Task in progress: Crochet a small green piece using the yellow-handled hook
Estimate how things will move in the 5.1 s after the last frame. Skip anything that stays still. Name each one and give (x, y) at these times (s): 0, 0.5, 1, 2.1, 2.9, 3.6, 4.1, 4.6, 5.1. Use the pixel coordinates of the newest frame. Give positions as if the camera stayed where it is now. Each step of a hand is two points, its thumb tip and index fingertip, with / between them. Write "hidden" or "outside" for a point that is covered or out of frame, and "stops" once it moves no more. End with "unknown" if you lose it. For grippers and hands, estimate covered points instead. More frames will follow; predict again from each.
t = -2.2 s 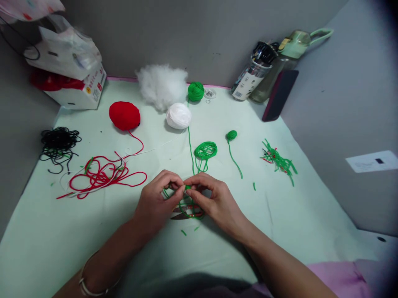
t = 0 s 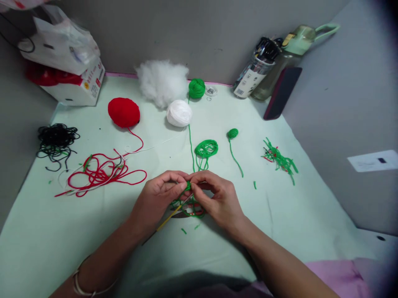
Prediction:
yellow-handled crochet hook: (168, 219) (169, 219) (173, 211) (170, 215) stops
orange thread snips: (192, 211) (192, 211) (192, 211) (192, 211) (192, 211) (192, 211) (192, 211) (211, 210) (251, 182)
small green crochet piece: (188, 187) (189, 186) (187, 188) (187, 189) (185, 193) (186, 194) (177, 198) (167, 195) (176, 193)
left hand: (188, 183)/(185, 187) (190, 183)/(185, 187) (189, 184)/(184, 187) (190, 187)/(186, 186) (190, 188)/(181, 186) (192, 189)/(182, 188) (185, 189)/(178, 185) (175, 183)/(166, 178) (185, 193)/(176, 179)
right hand: (193, 186)/(190, 191) (194, 185)/(191, 190) (190, 188)/(190, 191) (194, 187)/(192, 193) (198, 186)/(197, 195) (187, 188)/(189, 193) (207, 191)/(206, 192) (238, 210)/(227, 218) (270, 186)/(249, 174)

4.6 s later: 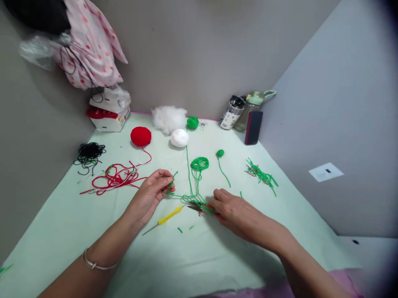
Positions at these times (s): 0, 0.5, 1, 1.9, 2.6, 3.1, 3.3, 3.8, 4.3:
yellow-handled crochet hook: (170, 216) (170, 216) (170, 216) (170, 216) (167, 218) (203, 191) (228, 181) (225, 173) (209, 192)
orange thread snips: (203, 208) (230, 181) (208, 188) (221, 179) (235, 187) stops
small green crochet piece: (170, 185) (177, 182) (183, 190) (186, 192) (198, 209) (209, 223) (209, 223) (202, 208) (196, 195)
left hand: (176, 178)/(170, 176) (182, 181)/(176, 177) (190, 189)/(183, 186) (194, 195)/(188, 191) (181, 185)/(181, 184) (174, 177)/(175, 179) (190, 194)/(191, 195) (207, 218)/(209, 222) (195, 189)/(191, 198)
right hand: (225, 209)/(216, 215) (246, 186)/(232, 179) (215, 193)/(207, 191) (227, 185)/(220, 183) (177, 227)/(174, 229) (202, 195)/(202, 198) (226, 173)/(225, 181) (221, 171)/(214, 176) (193, 198)/(204, 192)

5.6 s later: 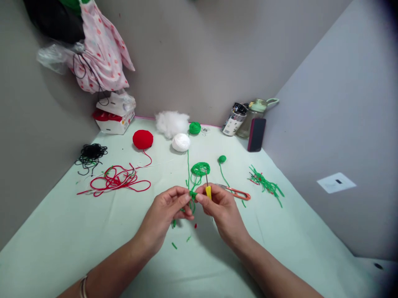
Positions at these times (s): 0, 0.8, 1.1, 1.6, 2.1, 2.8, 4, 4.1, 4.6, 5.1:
yellow-handled crochet hook: (208, 192) (211, 192) (209, 197) (208, 195) (209, 195) (205, 193) (223, 184) (225, 185) (229, 184) (229, 185)
right hand: (194, 194)/(196, 197) (197, 193)/(199, 199) (195, 196)/(198, 202) (194, 195)/(195, 202) (196, 192)/(199, 200) (194, 194)/(193, 196) (220, 179)/(215, 187) (221, 180)/(216, 186) (225, 180)/(218, 186) (225, 181)/(219, 187)

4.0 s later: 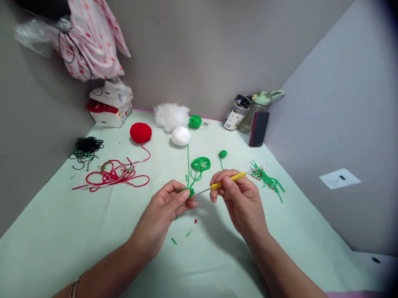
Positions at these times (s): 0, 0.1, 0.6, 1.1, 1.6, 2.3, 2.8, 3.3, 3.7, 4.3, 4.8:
yellow-handled crochet hook: (228, 180) (230, 181) (235, 180) (235, 181) (235, 181) (236, 210) (241, 205) (229, 179) (232, 180) (233, 181) (234, 191)
left hand: (193, 189)/(186, 195) (194, 189)/(185, 195) (194, 190)/(185, 197) (195, 189)/(193, 189) (196, 190)/(196, 193) stops
right hand: (224, 175)/(217, 183) (225, 176)/(219, 182) (229, 175)/(222, 182) (229, 176)/(222, 183) (229, 177)/(222, 184) (215, 200)/(206, 202) (221, 197)/(212, 198) (226, 171)/(221, 183) (229, 174)/(222, 183) (229, 175)/(221, 183) (224, 186)/(216, 193)

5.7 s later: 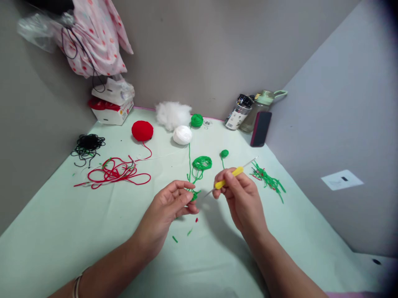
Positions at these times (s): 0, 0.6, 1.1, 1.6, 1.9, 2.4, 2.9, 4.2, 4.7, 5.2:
yellow-handled crochet hook: (229, 178) (234, 179) (222, 190) (221, 193) (228, 199) (247, 190) (249, 205) (248, 196) (251, 185) (258, 188)
small green crochet piece: (194, 196) (195, 196) (197, 194) (199, 194) (199, 193) (216, 193) (212, 203) (209, 197) (208, 196) (204, 197)
left hand: (195, 189)/(194, 189) (198, 191)/(197, 194) (197, 189)/(195, 187) (200, 190)/(196, 185) (199, 190)/(194, 184) (195, 180)/(187, 207) (136, 139)/(143, 154) (211, 196)/(195, 164) (211, 194)/(200, 169) (204, 193)/(198, 171)
right hand: (225, 170)/(220, 183) (229, 173)/(222, 181) (210, 187)/(204, 189) (205, 191)/(200, 186) (201, 194)/(201, 189) (217, 191)/(219, 184) (216, 196)/(220, 198) (220, 191)/(213, 189) (229, 185)/(220, 188) (234, 187)/(221, 194)

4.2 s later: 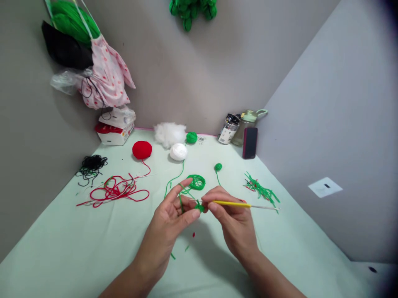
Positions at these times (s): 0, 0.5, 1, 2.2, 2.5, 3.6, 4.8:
yellow-handled crochet hook: (230, 204) (232, 194) (237, 196) (234, 202) (219, 239) (233, 190) (240, 216)
left hand: (200, 206)/(188, 178) (201, 205)/(192, 183) (195, 204)/(191, 184) (200, 206)/(197, 188) (198, 201)/(195, 186) (195, 202)/(195, 189) (194, 203)/(191, 187)
right hand: (208, 201)/(202, 200) (215, 195)/(208, 199) (219, 197)/(209, 204) (214, 200)/(206, 204) (202, 211)/(192, 205) (219, 192)/(210, 201) (215, 210)/(204, 214)

